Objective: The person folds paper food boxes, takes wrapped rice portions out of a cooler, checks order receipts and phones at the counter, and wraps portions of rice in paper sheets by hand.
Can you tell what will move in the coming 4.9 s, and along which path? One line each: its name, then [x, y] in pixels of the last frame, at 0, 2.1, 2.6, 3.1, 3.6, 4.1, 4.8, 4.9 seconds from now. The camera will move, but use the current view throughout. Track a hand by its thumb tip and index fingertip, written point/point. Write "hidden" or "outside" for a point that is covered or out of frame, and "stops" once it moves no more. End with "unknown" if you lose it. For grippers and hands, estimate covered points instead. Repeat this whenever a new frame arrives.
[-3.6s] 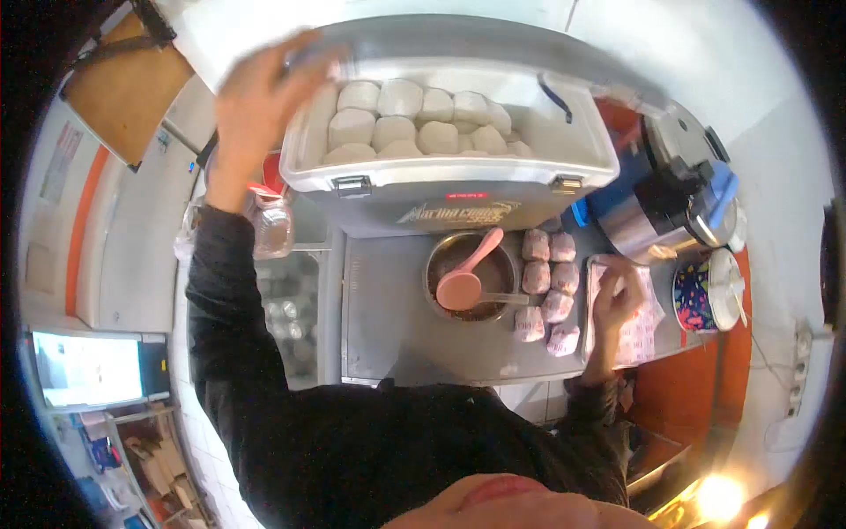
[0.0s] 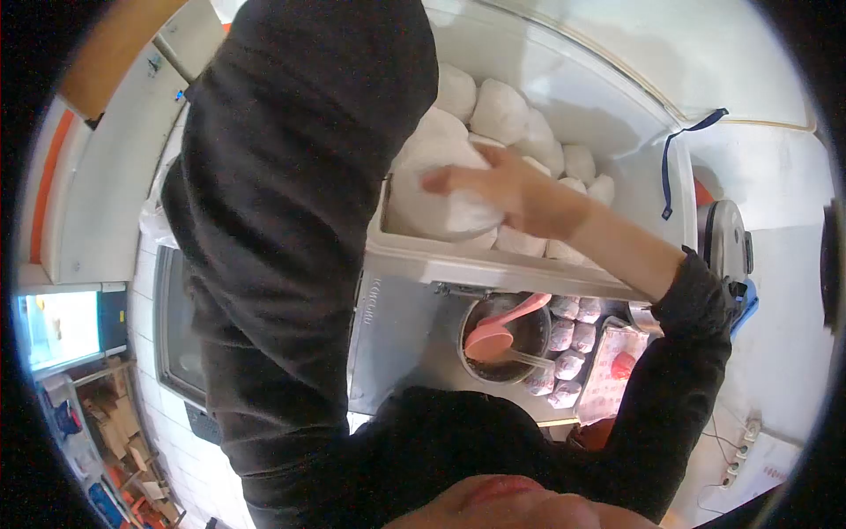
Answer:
gray cooler lid: hidden hidden hidden [638, 263] [643, 296] stops
white wrapped rice portion: hidden [403, 358] [403, 358] [403, 358] [404, 357] [379, 388] outside outside
white wrapped rice portion: hidden [441, 364] [441, 364] [441, 364] [439, 360] [413, 391] outside outside
white wrapped rice portion: hidden hidden hidden [470, 367] [419, 299] stops

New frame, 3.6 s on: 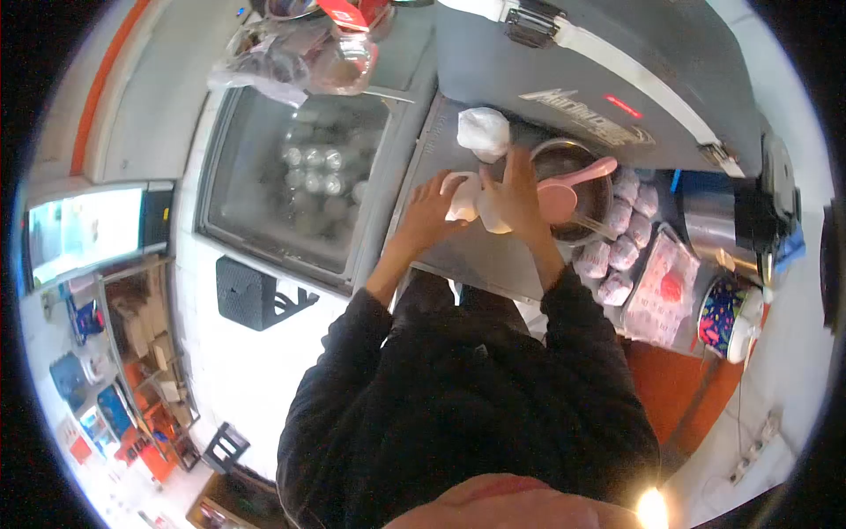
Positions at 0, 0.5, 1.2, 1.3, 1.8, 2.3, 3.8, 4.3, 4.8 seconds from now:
white wrapped rice portion: [460, 196] [428, 230] [391, 479] [361, 483] [356, 504] [336, 526] outside outside outside
white wrapped rice portion: [494, 210] [462, 244] [358, 492] [336, 496] [315, 508] hidden outside outside outside
left hand: [463, 213]/[463, 180] [466, 280]/[486, 253] [379, 513]/[381, 506] [359, 515]/[355, 506] outside/[350, 523] outside outside outside outside
right hand: [476, 178]/[499, 146] [444, 275]/[479, 255] [345, 521]/[359, 514] [329, 518]/[341, 515] [312, 527]/[321, 522] [285, 468]/[282, 462] outside outside outside

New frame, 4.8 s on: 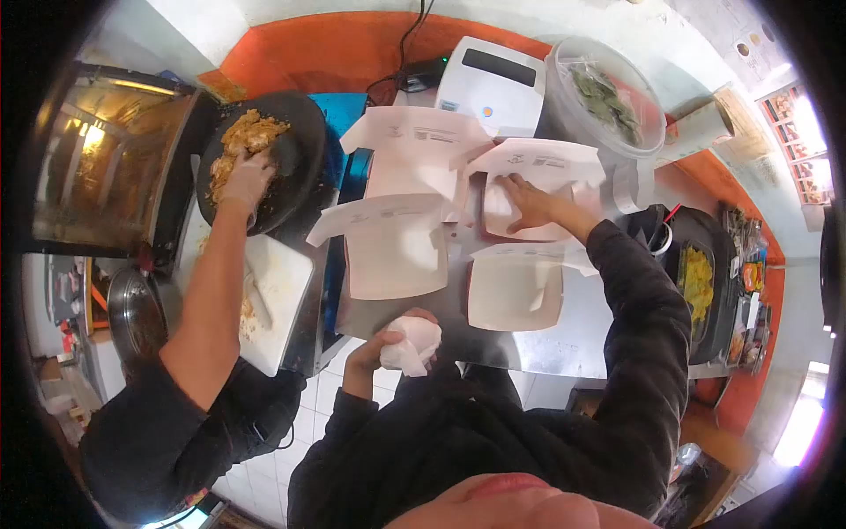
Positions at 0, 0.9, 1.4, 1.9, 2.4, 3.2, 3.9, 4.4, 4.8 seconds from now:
white wrapped rice portion: [411, 344] [522, 292] hidden hidden hidden hidden hidden hidden hidden
left hand: [405, 340]/[435, 331] [512, 310]/[536, 282] [549, 340]/[571, 308] [608, 455]/[620, 448] outside outside outside outside outside
right hand: [510, 229]/[500, 177] [585, 418]/[590, 411] [569, 430]/[574, 423] [533, 474]/[537, 472] [402, 483]/[399, 483] outside outside outside outside

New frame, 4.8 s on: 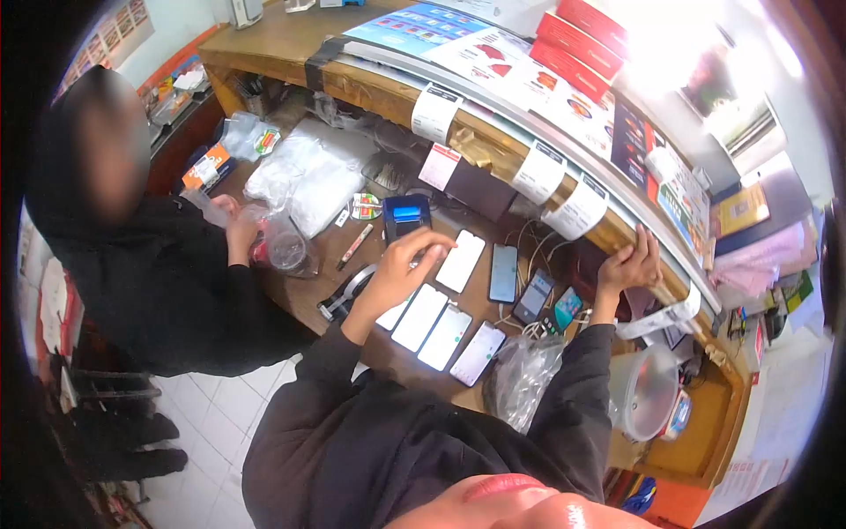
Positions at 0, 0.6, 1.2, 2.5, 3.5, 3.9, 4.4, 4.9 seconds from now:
printed order receipt: [435, 112] [442, 111] [445, 113] [443, 103] [431, 107] [435, 123] [439, 185] [439, 185]
left hand: [441, 248]/[449, 246] [442, 120]/[448, 96] [445, 116]/[451, 97] [450, 114]/[450, 94] [430, 102]/[437, 89] [444, 119]/[434, 91] [575, 311]/[589, 254] [591, 314]/[605, 269]

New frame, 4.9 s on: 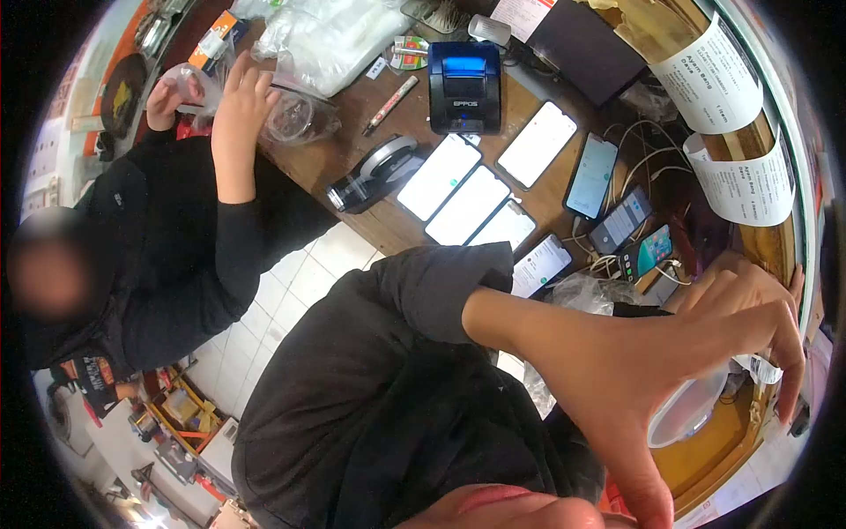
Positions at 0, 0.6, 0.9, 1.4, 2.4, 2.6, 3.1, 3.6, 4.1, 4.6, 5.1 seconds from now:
printed order receipt: [489, 29] [477, 29] [475, 29] hidden outside outside outside outside outside outside outside
left hand: outside/[752, 455] [493, 32]/[454, 25] [486, 19]/[465, 7] unknown
right hand: [784, 285]/[800, 265] [779, 281]/[794, 269] [783, 288]/[799, 274] [787, 293]/[805, 279] [785, 295]/[802, 274] [785, 298]/[803, 273] [786, 300]/[801, 277] [783, 300]/[802, 274] [783, 297]/[802, 274] [784, 300]/[803, 273] [433, 168]/[436, 164]

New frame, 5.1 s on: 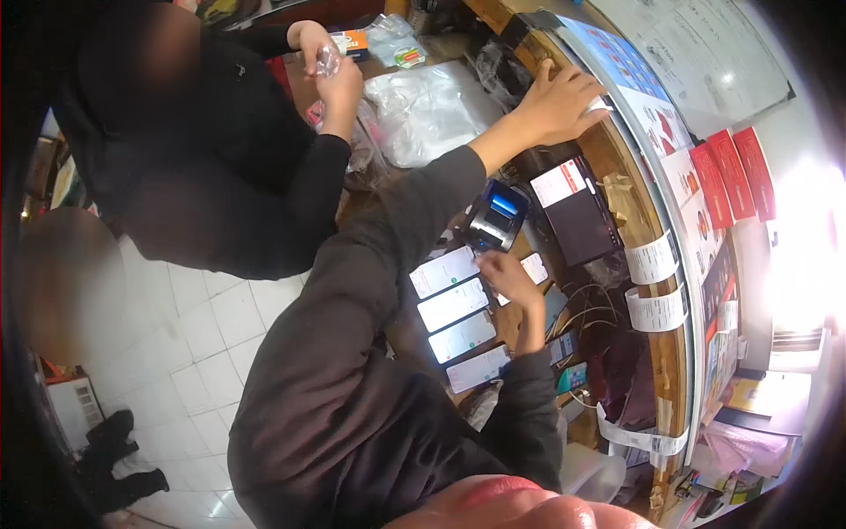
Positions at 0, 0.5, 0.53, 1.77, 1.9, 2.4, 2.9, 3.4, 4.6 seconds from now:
printed order receipt: [598, 103] [590, 100] [595, 101] [579, 105] [579, 105] [579, 105] [579, 105] [579, 105] hidden
printed order receipt: [652, 259] [652, 259] [652, 259] [357, 319] [385, 349] [375, 288] [367, 293] [368, 141] hidden
black tape dispenser: hidden [450, 249] [450, 249] [408, 237] [408, 231] [408, 231] [408, 231] [408, 231] hidden
left hand: [603, 118]/[602, 96] [616, 130]/[615, 96] [620, 132]/[619, 98] [356, 321]/[358, 312] [375, 332]/[384, 326] [381, 278]/[386, 277] [372, 280]/[365, 278] [354, 152]/[355, 153] [218, 322]/[229, 317]
right hand: [481, 261]/[479, 259] [485, 241]/[479, 250] [491, 252]/[485, 261] [409, 242]/[442, 226] [417, 243]/[433, 232] [379, 298]/[372, 302] [370, 309]/[365, 313] [393, 143]/[383, 116] [361, 191]/[372, 178]

